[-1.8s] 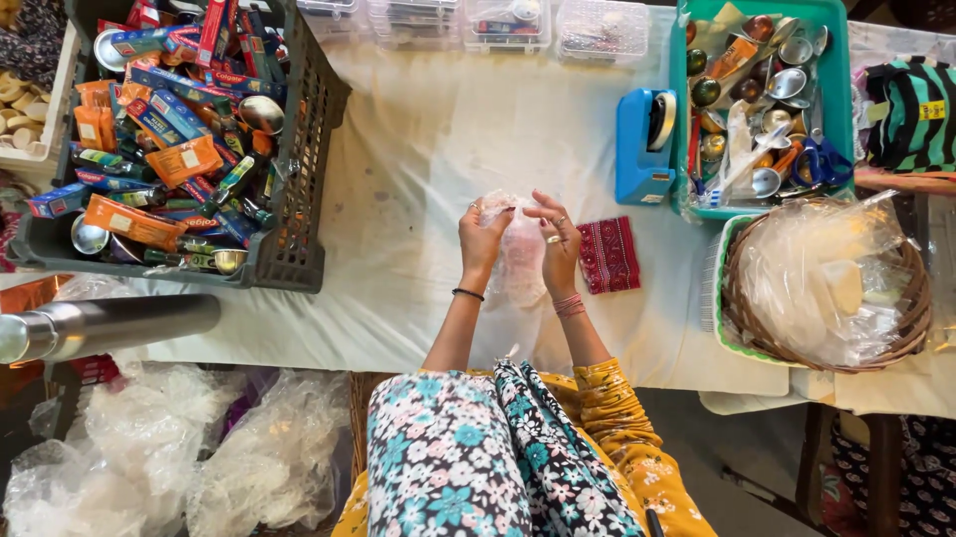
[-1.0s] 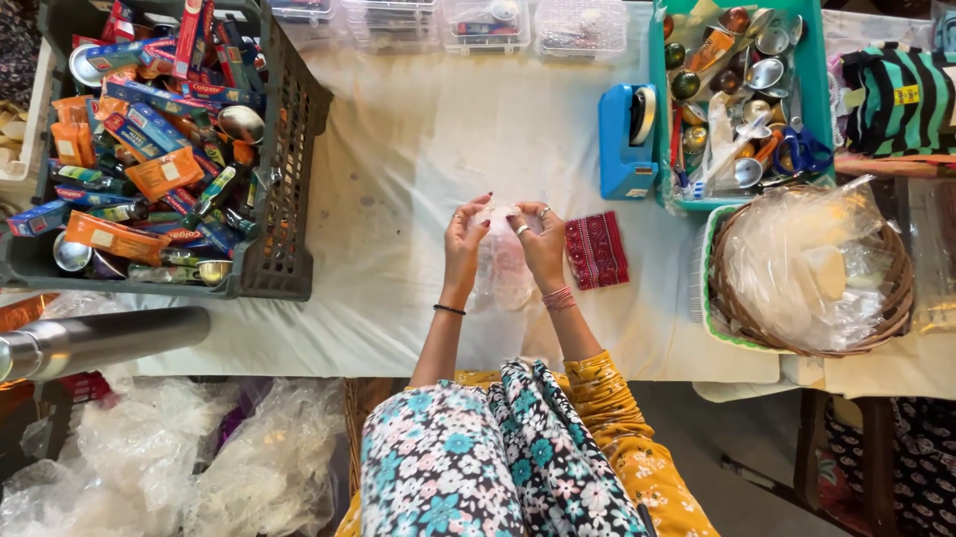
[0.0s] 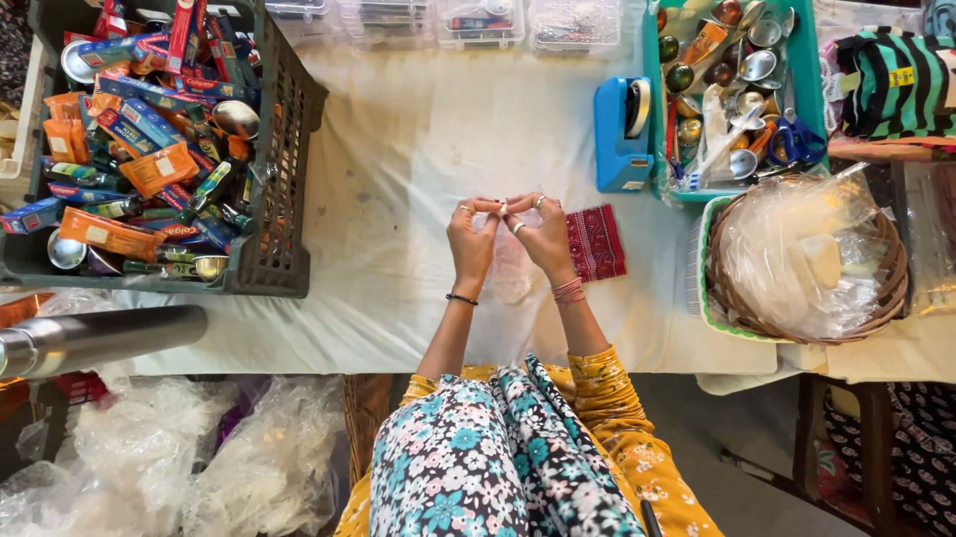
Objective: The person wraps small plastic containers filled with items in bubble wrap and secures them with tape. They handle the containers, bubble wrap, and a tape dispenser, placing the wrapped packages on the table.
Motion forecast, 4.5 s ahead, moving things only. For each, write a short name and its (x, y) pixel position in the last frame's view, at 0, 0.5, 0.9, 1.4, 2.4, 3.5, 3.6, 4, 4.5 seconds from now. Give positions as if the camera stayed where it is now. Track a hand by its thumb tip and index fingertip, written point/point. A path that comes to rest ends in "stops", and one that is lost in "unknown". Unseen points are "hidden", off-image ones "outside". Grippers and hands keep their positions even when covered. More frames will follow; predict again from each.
left hand: (496, 209)/(496, 207) (491, 215)/(494, 203) (487, 218)/(494, 213) (494, 236)/(502, 212) (495, 249)/(501, 230) stops
right hand: (507, 217)/(511, 210) (507, 212)/(506, 205) (506, 239)/(507, 217) (508, 236)/(507, 216) (541, 212)/(539, 200) (627, 227)/(634, 233) (641, 198)/(653, 193) (648, 141)/(653, 142) (649, 178)/(645, 174)

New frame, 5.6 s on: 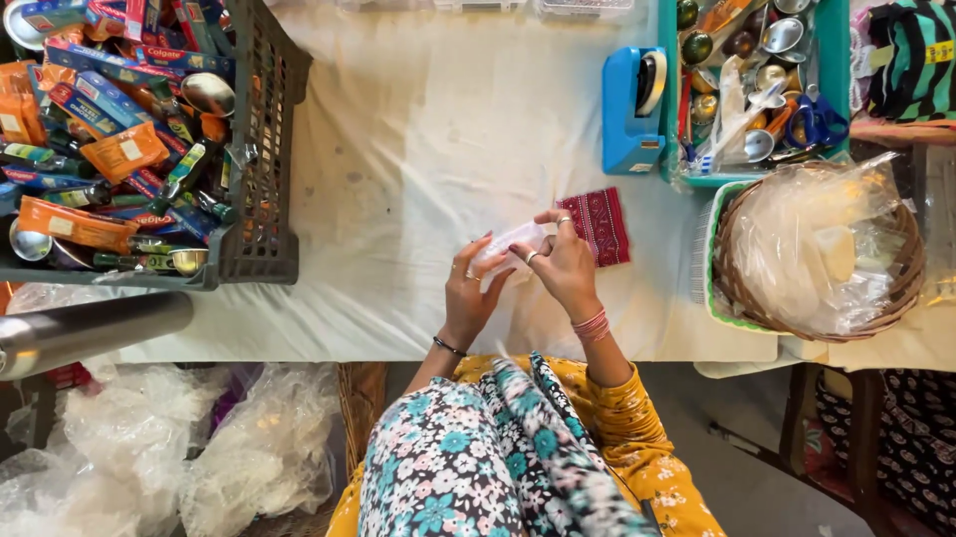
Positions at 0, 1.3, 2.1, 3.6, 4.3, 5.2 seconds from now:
bubble-wrapped plastic container: (514, 251) (479, 213) (500, 221) (502, 234) (508, 240) (512, 244)
left hand: (511, 269)/(502, 255) (455, 265)/(452, 238) (495, 212)/(490, 204) (487, 218)/(471, 212) (506, 216)/(507, 205) (513, 215)/(514, 198)
right hand: (514, 247)/(542, 219) (527, 239)/(545, 217) (509, 232)/(511, 217) (516, 208)/(520, 202) (520, 217)/(526, 214) (529, 212)/(529, 203)

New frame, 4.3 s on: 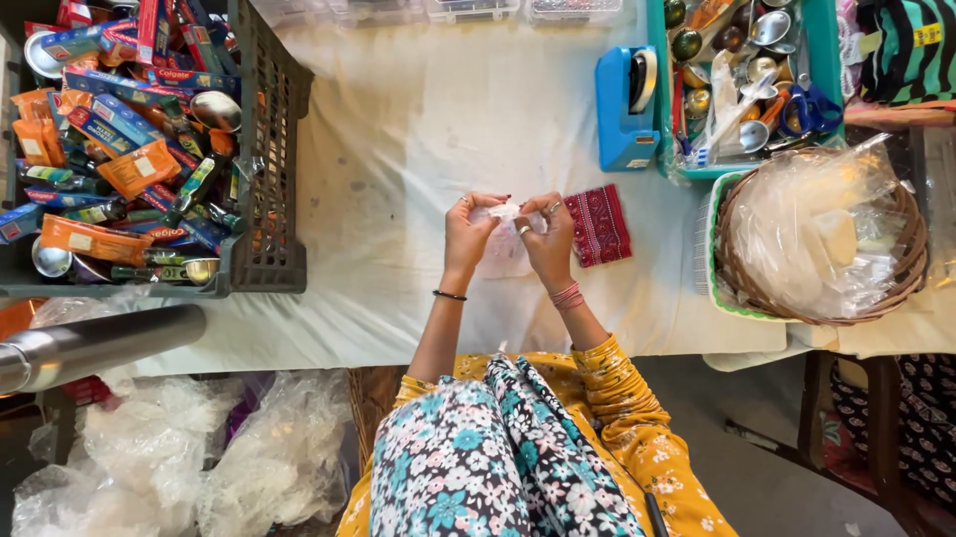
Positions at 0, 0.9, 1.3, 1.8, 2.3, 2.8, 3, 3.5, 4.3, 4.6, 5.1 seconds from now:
bubble-wrapped plastic container: (505, 240) (509, 243) (514, 244) (500, 244) (504, 240) (494, 214) (495, 214) (498, 217) (505, 221) stops
left hand: (502, 216)/(502, 206) (509, 215)/(509, 198) (503, 214)/(505, 209) (492, 228)/(497, 211) (496, 233)/(500, 199) (479, 215)/(482, 190) (479, 216)/(485, 189) (484, 224)/(488, 195) (500, 234)/(504, 207) (499, 238)/(498, 213) (498, 242)/(500, 200)
right hand: (517, 217)/(522, 214) (525, 211)/(524, 203) (517, 215)/(517, 202) (515, 218)/(508, 211) (517, 228)/(506, 206) (662, 135)/(670, 127) (653, 130)/(661, 132) (653, 155)/(647, 155) (520, 212)/(518, 208) (510, 215)/(533, 192) (510, 219)/(541, 205)

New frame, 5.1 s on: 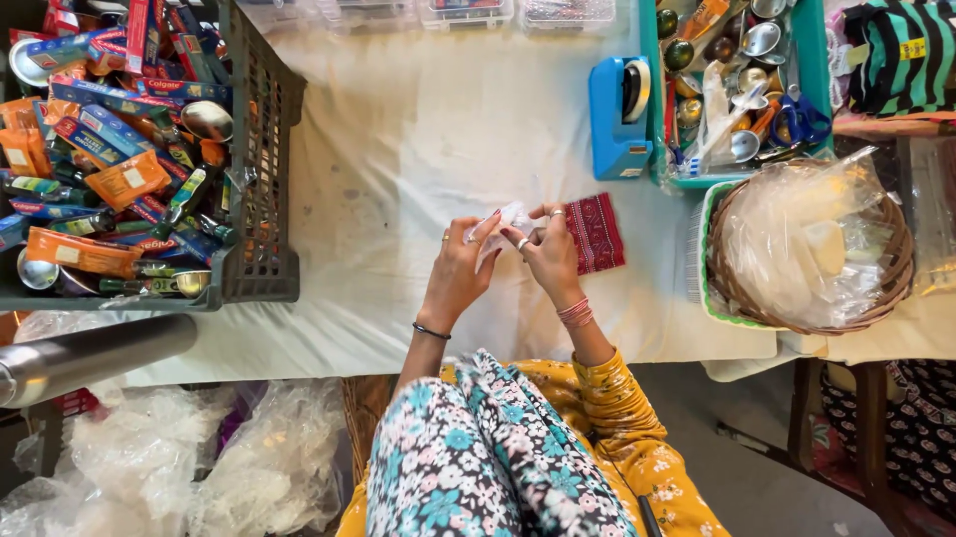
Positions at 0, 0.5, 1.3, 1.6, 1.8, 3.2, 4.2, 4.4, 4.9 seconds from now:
bubble-wrapped plastic container: (505, 234) (504, 231) (492, 206) (517, 215) (558, 128) outside stops
clear plastic container with toiletries: (466, 10) (466, 10) (466, 10) (466, 10) (466, 10) (489, 5) (509, 211) (514, 202) (509, 216)
left hand: (495, 254)/(498, 213) (494, 252)/(494, 208) (509, 250)/(515, 223) (510, 282)/(493, 244) (472, 279)/(452, 250) (476, 285)/(457, 255) (476, 319)/(455, 286) (455, 343)/(427, 314) (385, 392)/(349, 378)
right hand: (507, 231)/(537, 217) (509, 247)/(531, 201) (552, 223)/(542, 210) (551, 226)/(562, 210) (600, 133)/(611, 119) (496, 35)/outside (515, 241)/(509, 218) (516, 234)/(510, 223) (522, 246)/(515, 233)

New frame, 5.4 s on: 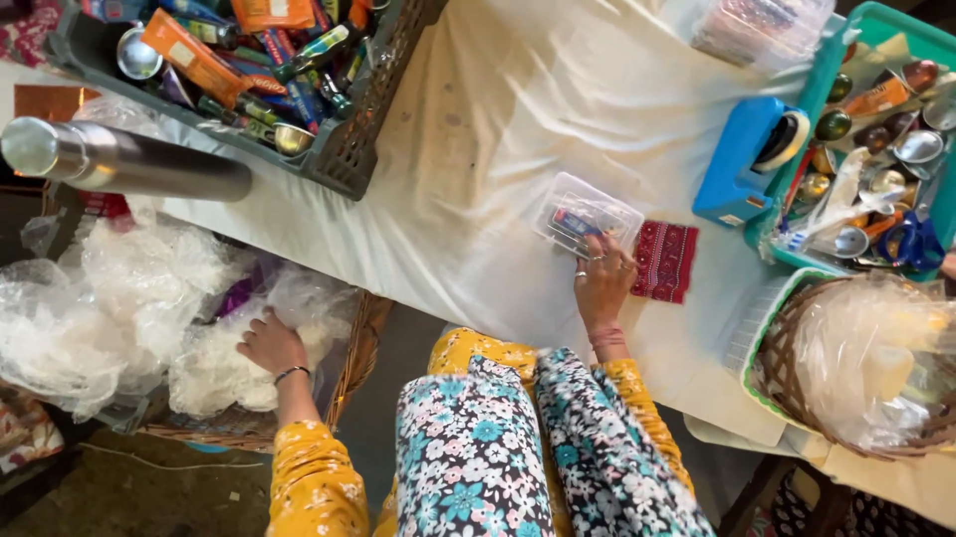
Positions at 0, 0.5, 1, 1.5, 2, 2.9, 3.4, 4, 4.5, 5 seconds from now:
bubble wrap sheet: hidden (277, 309) (318, 296) (326, 277) (616, 197) (615, 255) (658, 250) (677, 238) (629, 118) (626, 170)
narrow strip of bubble wrap: hidden hidden hidden hidden (494, 195) (518, 201) (425, 221) (514, 209) (502, 203) (502, 203)
left hand: (293, 324)/(259, 299) (242, 281)/(238, 292) (333, 319)/(331, 311) (322, 311)/(266, 304) (302, 358)/(264, 349) (468, 189)/(464, 190) (415, 252)/(372, 226) (512, 260)/(494, 221) (715, 448)/(761, 464) (686, 461)/(702, 396)
right hand: (580, 261)/(590, 237) (585, 249)/(601, 215) (370, 312)/(366, 264) (383, 253)/(380, 251) (669, 205)/(672, 199) (678, 251)/(671, 248) (701, 276)/(701, 261) (718, 269)/(706, 243) (648, 164)/(647, 133) (649, 174)/(643, 157)

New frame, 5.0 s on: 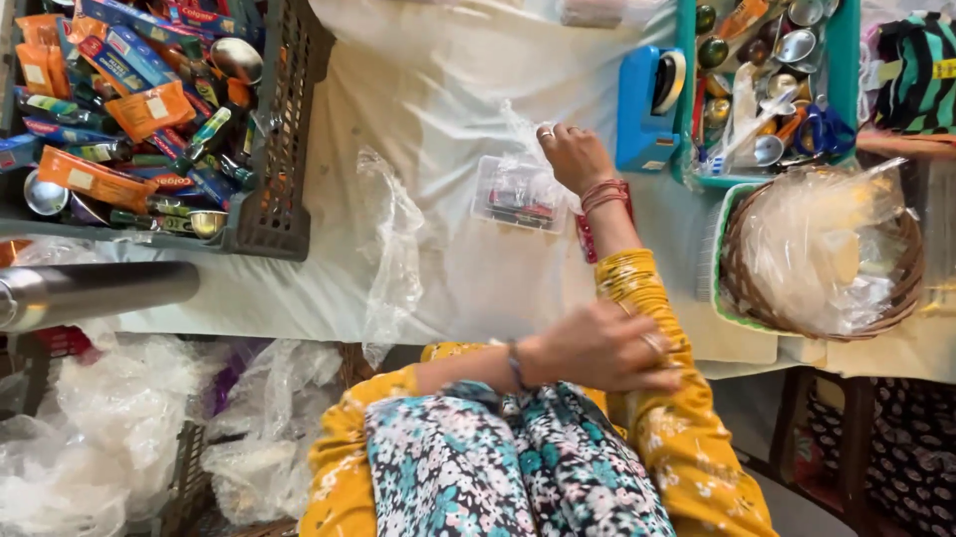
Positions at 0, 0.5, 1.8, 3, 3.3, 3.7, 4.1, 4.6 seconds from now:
bubble wrap sheet: (535, 149) (558, 138) (532, 197) (446, 204) (462, 187) (453, 204) (452, 204) (470, 200)
left hand: (653, 399)/(651, 334) (627, 425)/(610, 377) (493, 232)/(504, 226) (486, 232)/(485, 219) (440, 213)/(445, 216) (398, 206)/(397, 204) (402, 203)/(395, 199) (452, 218)/(457, 212)
right hand: (556, 146)/(545, 133) (598, 120)/(612, 103) (576, 187)/(560, 182) (496, 239)/(491, 232) (537, 214)/(539, 217) (532, 235)/(534, 237) (535, 233)/(542, 223) (534, 255)/(516, 245)

